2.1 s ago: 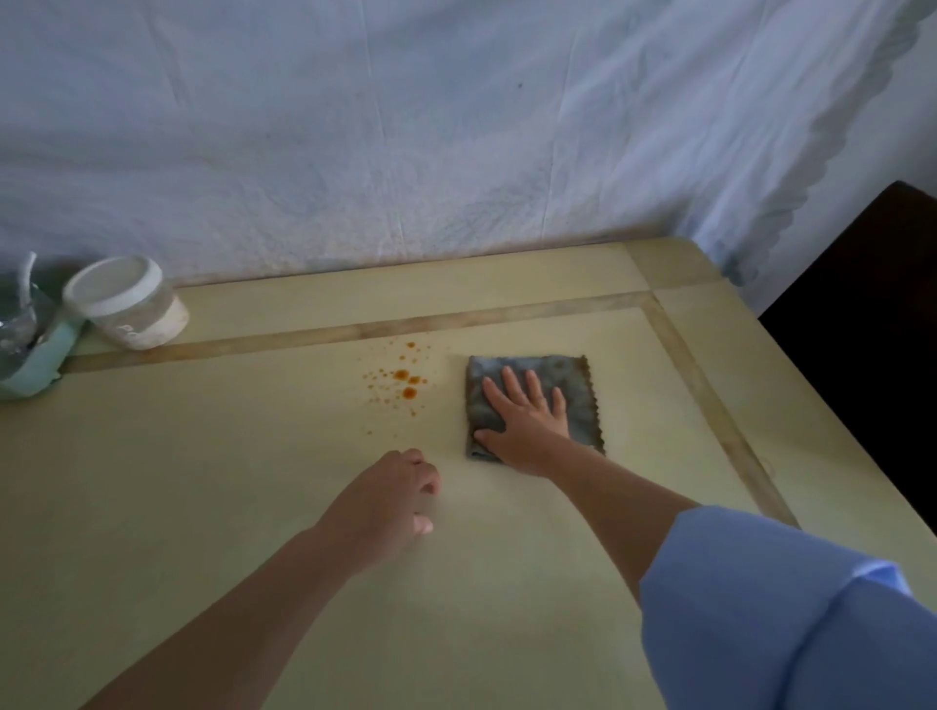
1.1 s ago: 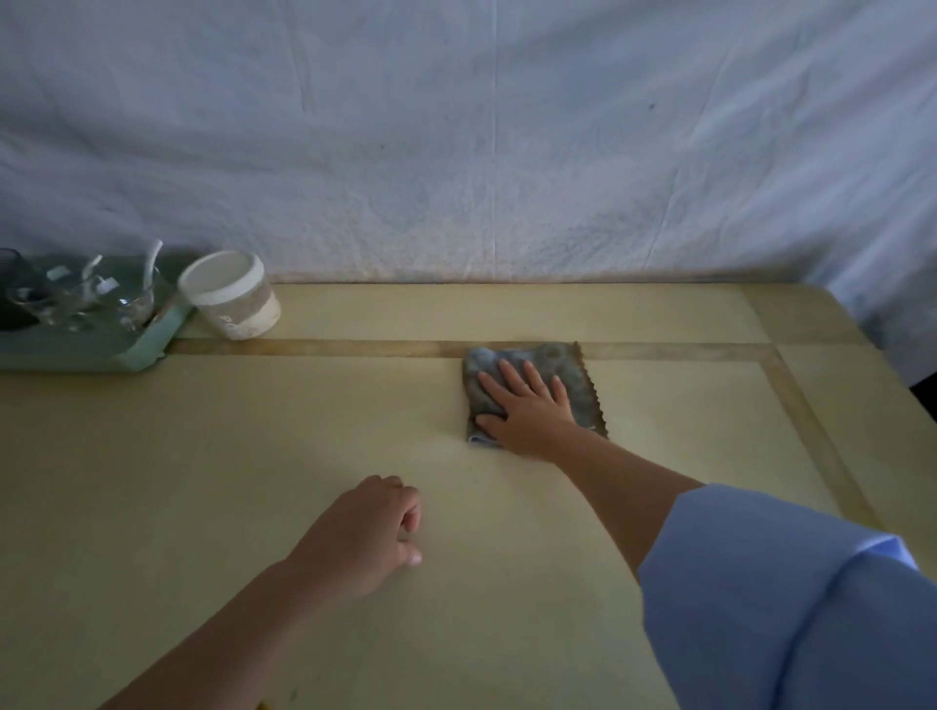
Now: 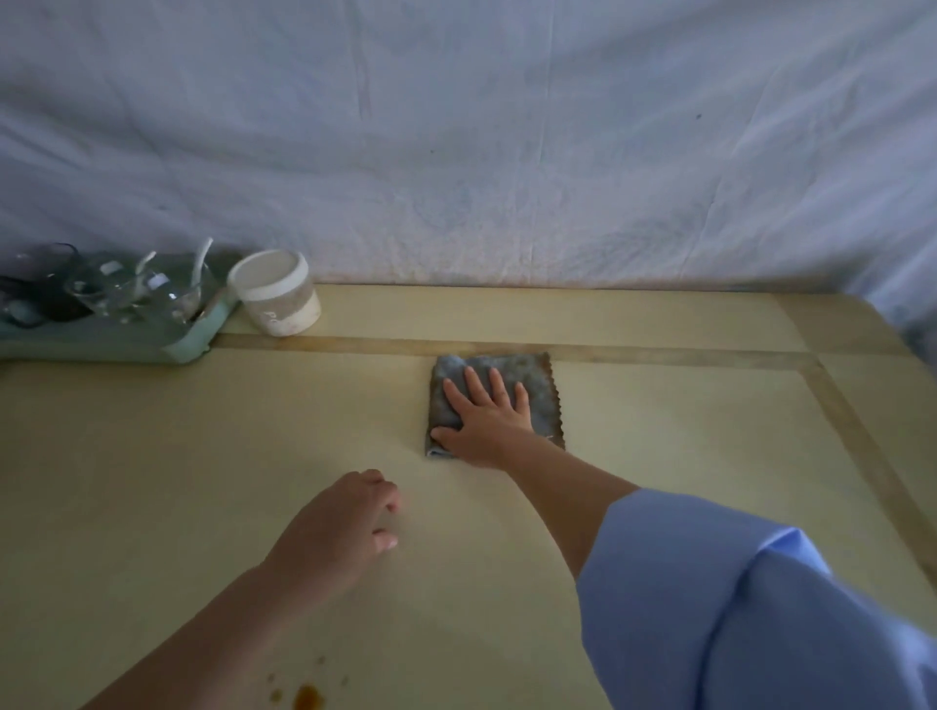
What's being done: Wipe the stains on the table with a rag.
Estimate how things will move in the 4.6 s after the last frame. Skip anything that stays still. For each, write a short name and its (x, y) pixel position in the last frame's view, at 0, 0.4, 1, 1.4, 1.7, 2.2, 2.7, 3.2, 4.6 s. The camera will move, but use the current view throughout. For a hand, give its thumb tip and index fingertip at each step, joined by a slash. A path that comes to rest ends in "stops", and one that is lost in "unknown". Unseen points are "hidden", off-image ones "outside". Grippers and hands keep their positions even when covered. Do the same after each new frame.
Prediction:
gray folded rag: (495, 404) (501, 407) (487, 426) (382, 398) (403, 390) (210, 452) (168, 471) (118, 491) outside
left hand: (402, 521)/(406, 490) (394, 516)/(399, 486) (336, 536)/(338, 493) (290, 513)/(295, 454) (286, 485)/(296, 436) (85, 518)/(117, 487) (1, 540)/(45, 510) outside outside
right hand: (433, 429)/(445, 376) (445, 435)/(452, 382) (429, 455)/(439, 398) (318, 421)/(337, 373) (341, 409)/(365, 364) (135, 495)/(157, 435) (91, 512)/(120, 450) (30, 539)/(60, 474) outside

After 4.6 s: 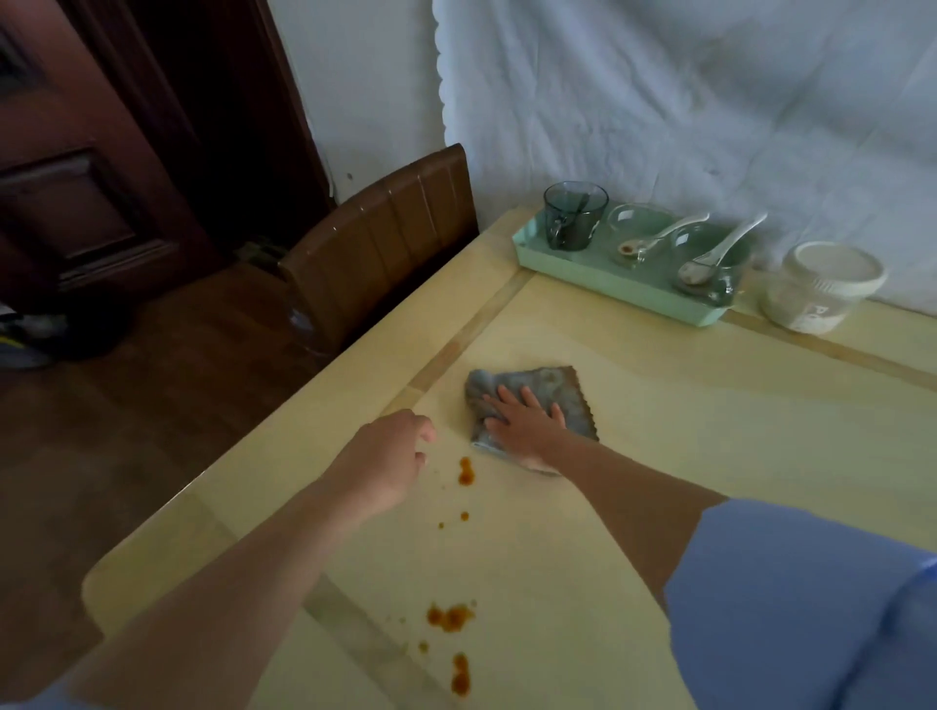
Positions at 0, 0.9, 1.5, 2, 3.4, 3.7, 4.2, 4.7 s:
gray folded rag: (530, 414) (412, 483) (368, 497) (350, 508) (437, 664) (294, 617) (298, 646) outside
left hand: (426, 445)/(436, 423) (323, 543)/(331, 504) (278, 597)/(286, 543) (236, 575)/(254, 526) (391, 708)/(417, 645) (220, 673)/(259, 604) (243, 699)/(280, 650) outside
right hand: (487, 422)/(482, 395) (354, 528)/(355, 469) (297, 540)/(313, 475) (275, 549)/(300, 478) outside/(368, 621) (205, 693)/(222, 591) outside/(238, 631) outside

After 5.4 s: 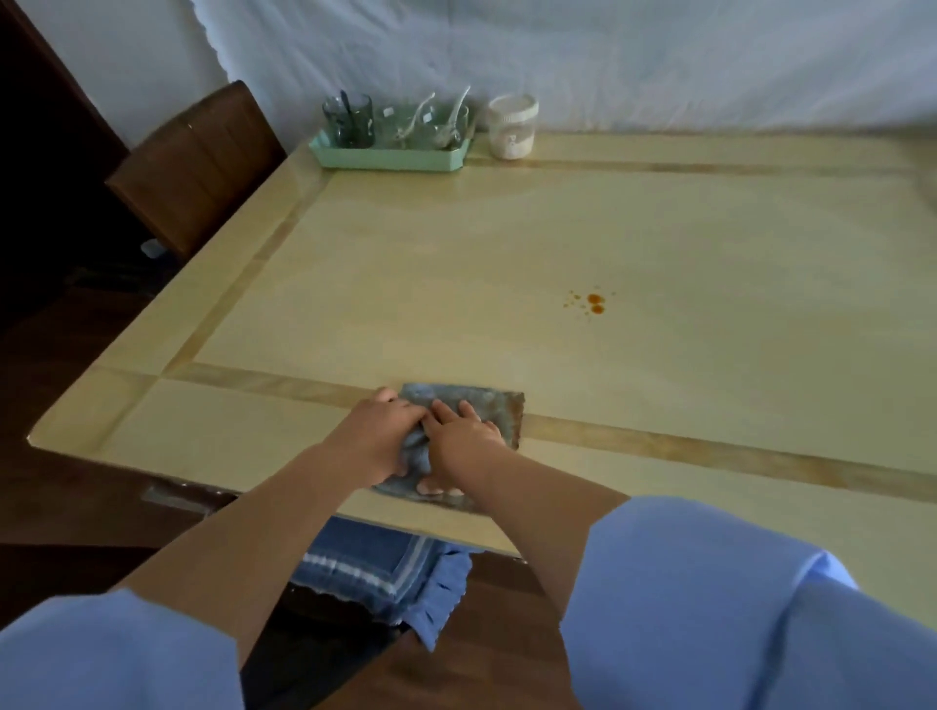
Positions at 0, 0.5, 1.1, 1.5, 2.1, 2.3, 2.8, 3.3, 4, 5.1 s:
gray folded rag: (451, 442) (546, 423) (580, 292) (601, 294) (585, 318) (599, 314) (628, 282) (591, 327) (547, 430) (898, 378)
left hand: (409, 459)/(428, 416) (503, 423)/(528, 379) (553, 289)/(561, 264) (575, 300)/(580, 271) (562, 334)/(559, 286) (578, 325)/(594, 277) (659, 291)/(642, 252) (619, 343)/(605, 297) (570, 453)/(565, 405) (932, 407)/(913, 354)
right hand: (417, 482)/(426, 403) (503, 440)/(523, 377) (551, 310)/(556, 262) (579, 317)/(577, 269) (582, 332)/(595, 286) (633, 299)/(622, 282) (686, 282)/(689, 258) (648, 318)/(639, 295) (589, 441)/(588, 433) outside

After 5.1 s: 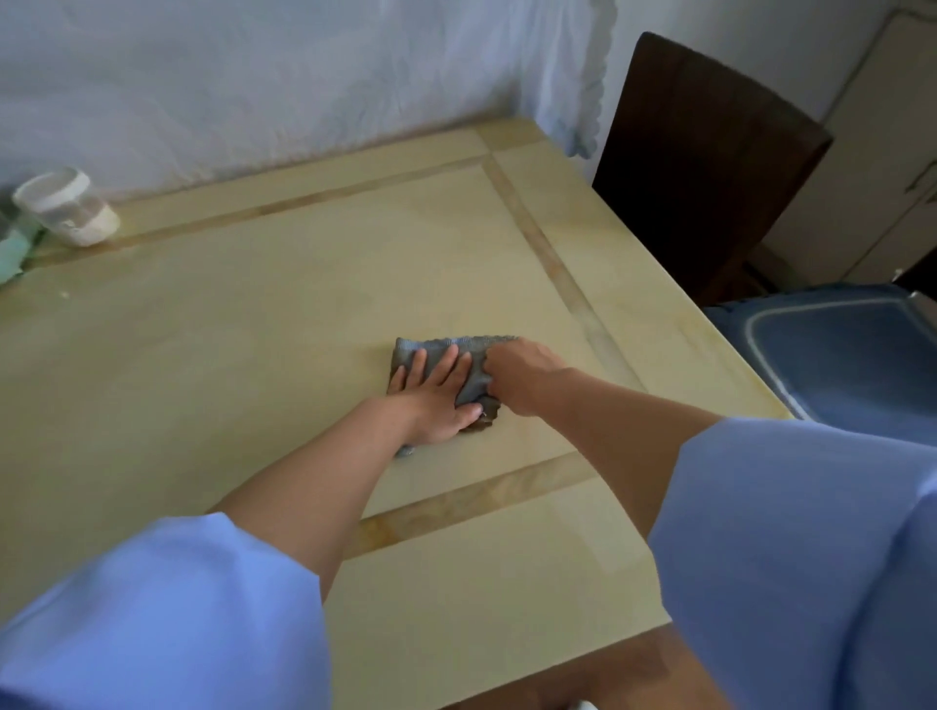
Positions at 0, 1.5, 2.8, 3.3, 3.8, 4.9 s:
gray folded rag: (449, 385) (612, 349) outside outside outside (465, 571)
left hand: (479, 403)/(465, 351) (642, 369)/(637, 323) outside/(76, 646) outside outside (490, 603)/(481, 512)
right hand: (491, 384)/(495, 384) (640, 355)/(633, 350) outside/(54, 699) outside outside (495, 610)/(481, 523)

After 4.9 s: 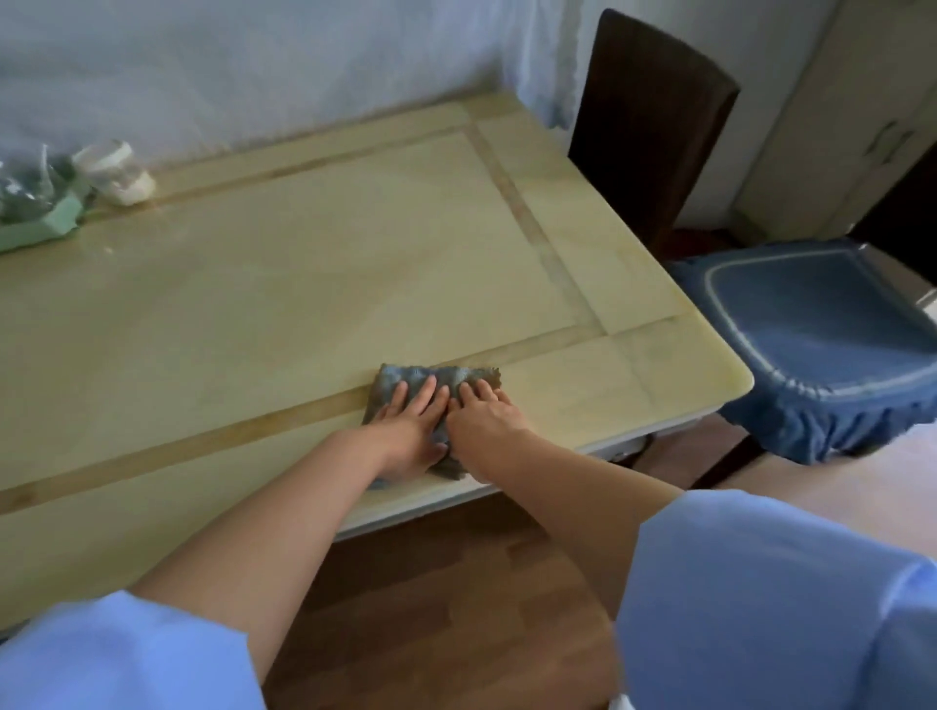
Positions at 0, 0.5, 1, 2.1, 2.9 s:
gray folded rag: (432, 416) (603, 366) (664, 370) (594, 363) (504, 285)
left hand: (450, 438)/(447, 380) (619, 396)/(621, 349) (639, 413)/(658, 389) (522, 351)/(536, 344) (469, 230)/(457, 238)
right hand: (452, 435)/(446, 383) (628, 384)/(615, 360) (703, 396)/(686, 386) (634, 325)/(584, 323) (508, 236)/(506, 235)

